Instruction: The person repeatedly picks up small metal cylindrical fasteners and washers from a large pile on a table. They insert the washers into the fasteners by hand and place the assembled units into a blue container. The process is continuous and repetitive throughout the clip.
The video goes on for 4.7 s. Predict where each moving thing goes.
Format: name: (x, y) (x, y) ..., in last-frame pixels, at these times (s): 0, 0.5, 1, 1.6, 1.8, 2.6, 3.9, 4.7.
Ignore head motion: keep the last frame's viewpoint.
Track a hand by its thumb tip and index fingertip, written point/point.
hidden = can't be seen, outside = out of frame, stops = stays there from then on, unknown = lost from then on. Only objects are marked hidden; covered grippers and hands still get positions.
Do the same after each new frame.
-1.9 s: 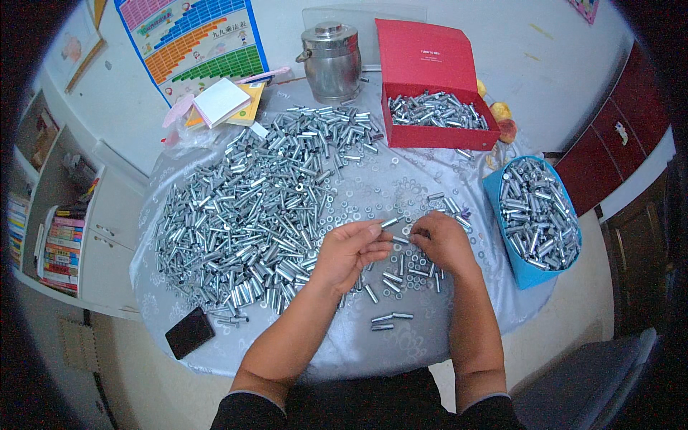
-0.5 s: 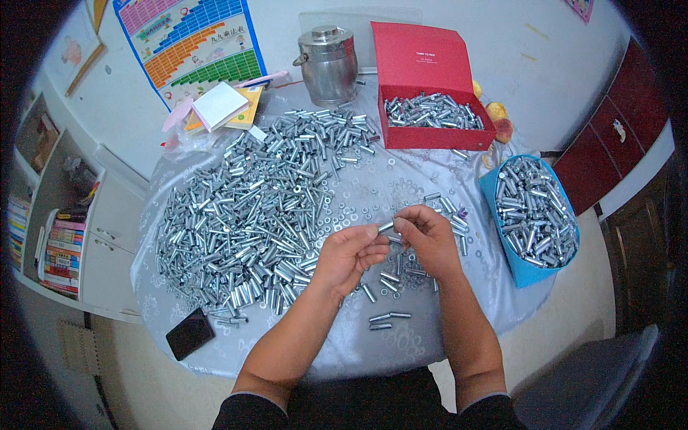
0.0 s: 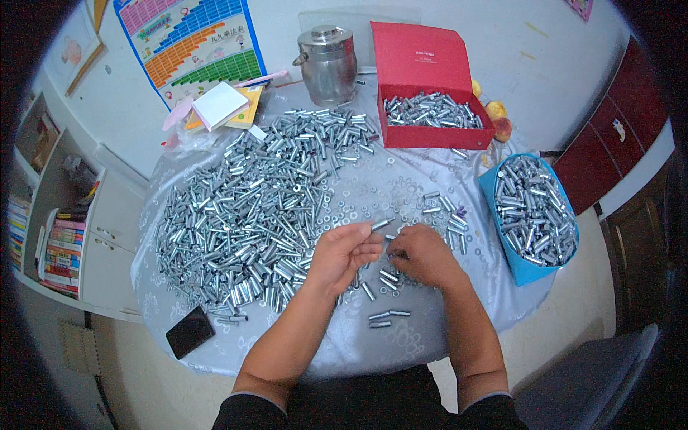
silver expansion bolt with sleeve: (381, 224) (378, 229) (374, 230) (378, 235) (382, 240) (375, 238) (376, 237) (376, 231)
left hand: (363, 229)/(372, 226) (361, 233)/(370, 230) (358, 236)/(366, 233) (363, 239)/(371, 235) (368, 244)/(374, 239) (369, 246)/(374, 235) (367, 245)/(370, 232) (363, 237)/(366, 228)
right hand: (397, 259)/(397, 252) (394, 264)/(397, 251) (393, 252)/(395, 240) (393, 234)/(393, 233) (395, 230)/(399, 245) (391, 235)/(388, 240) (389, 236)/(388, 232) (392, 234)/(390, 229)

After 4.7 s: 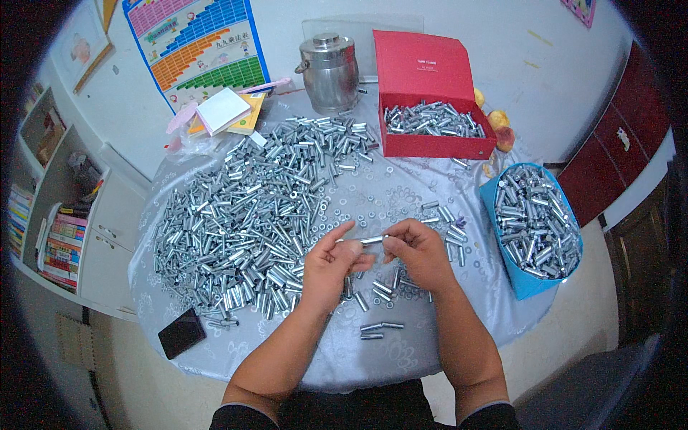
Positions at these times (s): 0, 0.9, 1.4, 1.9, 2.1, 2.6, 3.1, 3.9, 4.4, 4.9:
silver expansion bolt with sleeve: (371, 240) (413, 153) (421, 128) hidden hidden hidden hidden hidden hidden hidden
silver metal sleeve: hidden (403, 237) (403, 237) (403, 237) (392, 246) (364, 268) (343, 246) (336, 250) (335, 243) (343, 244)
silver threaded bolt: hidden hidden hidden hidden hidden hidden hidden (269, 229) (300, 230) (337, 249)
left hand: (357, 245)/(361, 236) (401, 156)/(402, 151) (412, 128)/(412, 124) (405, 152)/(404, 142) (375, 194)/(372, 186) (327, 252)/(328, 242) (340, 255)/(340, 246) (267, 226)/(267, 221) (303, 238)/(299, 225) (334, 257)/(340, 242)
right hand: (387, 242)/(385, 238) (429, 159)/(426, 152) (432, 130)/(435, 136) (420, 156)/(426, 145) (397, 207)/(401, 197) (375, 270)/(367, 261) (350, 260)/(352, 248) (329, 255)/(333, 250) (337, 237)/(342, 226) (359, 235)/(363, 225)

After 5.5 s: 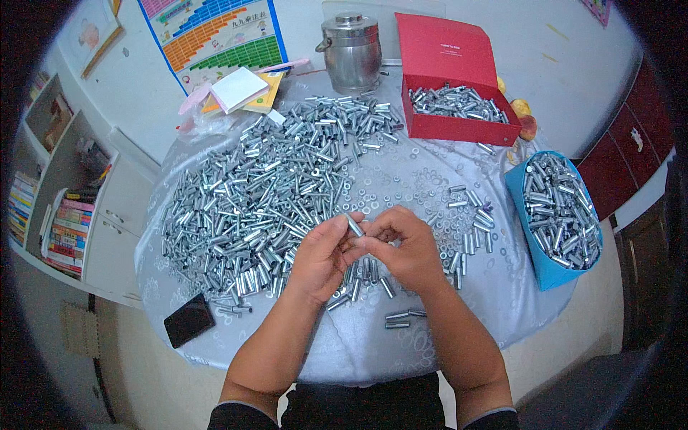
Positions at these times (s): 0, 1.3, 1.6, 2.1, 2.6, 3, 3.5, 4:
silver metal sleeve: (355, 226) (372, 229) (375, 231) (368, 226) (370, 230) (374, 225) (365, 223) (360, 219)
silver threaded bolt: (350, 220) (372, 229) (375, 231) (371, 222) (370, 229) (377, 223) (370, 219) (366, 213)
left hand: (337, 217)/(353, 215) (360, 243)/(368, 228) (363, 244)/(370, 229) (360, 241)/(365, 225) (361, 243)/(368, 228) (361, 238)/(366, 228) (352, 231)/(360, 223) (347, 228)/(354, 220)
right hand: (367, 238)/(371, 231) (386, 218)/(383, 218) (387, 216)/(381, 219) (382, 222)/(380, 221) (379, 226)/(376, 219) (391, 214)/(385, 212) (400, 202)/(396, 200) (440, 207)/(443, 201)

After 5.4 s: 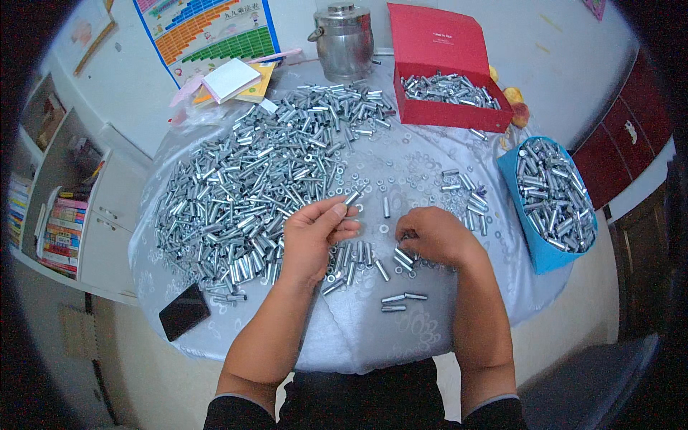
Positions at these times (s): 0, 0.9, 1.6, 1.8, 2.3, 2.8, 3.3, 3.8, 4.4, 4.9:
silver metal sleeve: (351, 199) (376, 217) (372, 214) (373, 214) (373, 212) (375, 215) (380, 221) (374, 219) stops
silver threaded bolt: (357, 195) (383, 213) (379, 209) (380, 209) (380, 207) (382, 211) (387, 219) (377, 217) stops
left hand: (339, 208)/(345, 200) (361, 223)/(368, 215) (357, 219)/(366, 215) (357, 219)/(365, 215) (354, 218)/(364, 214) (355, 220)/(365, 215) (365, 227)/(372, 220) stops
right hand: (407, 245)/(405, 237) (397, 199)/(397, 211) (391, 198)/(382, 203) (399, 196)/(388, 192) (398, 203)/(393, 187) (394, 216)/(390, 203) (394, 204)/(399, 220) (390, 210)/(390, 213) (389, 210)/(389, 217) (387, 216)/(388, 215)

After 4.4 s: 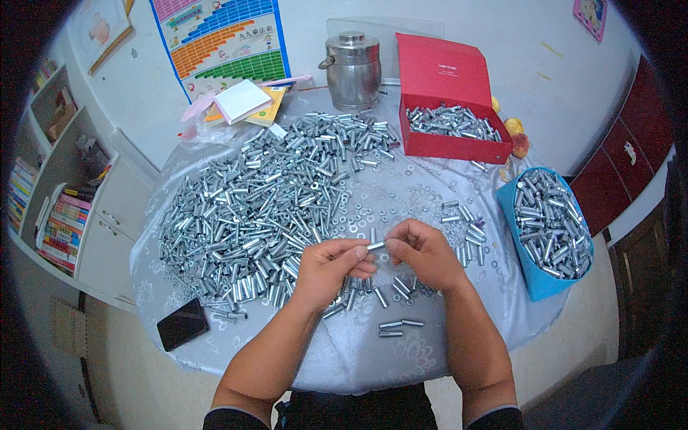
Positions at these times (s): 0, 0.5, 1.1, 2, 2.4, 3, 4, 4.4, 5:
silver metal sleeve: (375, 246) (376, 247) (371, 243) (368, 245) (371, 246) (388, 250) (531, 216) (522, 207) hidden
silver threaded bolt: (378, 245) (380, 246) (378, 243) (372, 245) (375, 246) (394, 250) (531, 216) (522, 207) hidden
left hand: (362, 249)/(368, 243) (365, 252)/(371, 245) (361, 249)/(362, 239) (361, 250)/(362, 239) (365, 253)/(365, 241) (376, 255)/(377, 244) (519, 214)/(521, 205) (509, 205)/(515, 195) (437, 195)/(439, 191)
right hand: (391, 239)/(391, 245) (388, 245)/(389, 244) (391, 239)/(393, 246) (387, 245)/(385, 246) (385, 245)/(384, 246) (400, 258)/(398, 246) (542, 232)/(550, 224) (538, 215)/(544, 206) (500, 219)/(508, 209)

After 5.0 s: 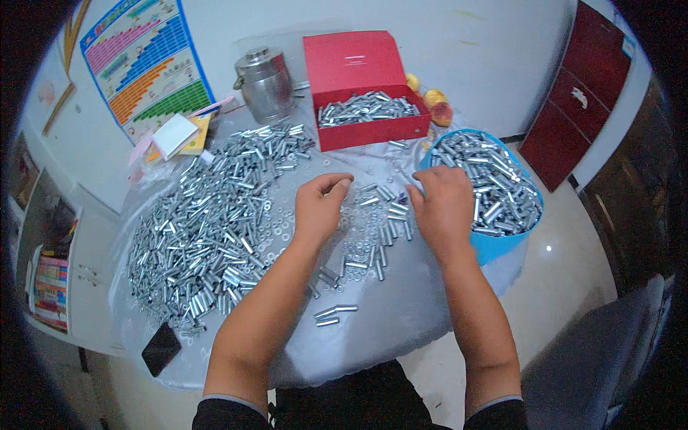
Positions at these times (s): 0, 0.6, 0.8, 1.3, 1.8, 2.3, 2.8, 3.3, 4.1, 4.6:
silver metal sleeve: (296, 235) (296, 235) (296, 235) (296, 235) (296, 235) (294, 243) (289, 227) (286, 230) (286, 228) (275, 221)
silver threaded bolt: hidden hidden hidden hidden hidden hidden (258, 221) (266, 228) (285, 229) (276, 222)
left hand: (346, 183)/(350, 178) (274, 236)/(276, 231) (264, 235)/(261, 228) (262, 221)/(258, 212) (261, 219)/(257, 215) (275, 229)/(272, 227) (260, 226)/(263, 216) (272, 231)/(275, 226) (280, 230)/(289, 224) (266, 226)/(273, 222)
right hand: (414, 191)/(420, 179) (343, 217)/(347, 212) (340, 227)/(346, 219) (344, 227)/(348, 222) (334, 229)/(339, 222) (302, 246)/(304, 235) (301, 236)/(305, 228) (297, 237)/(298, 230) (301, 228)/(300, 221) (349, 188)/(347, 190)

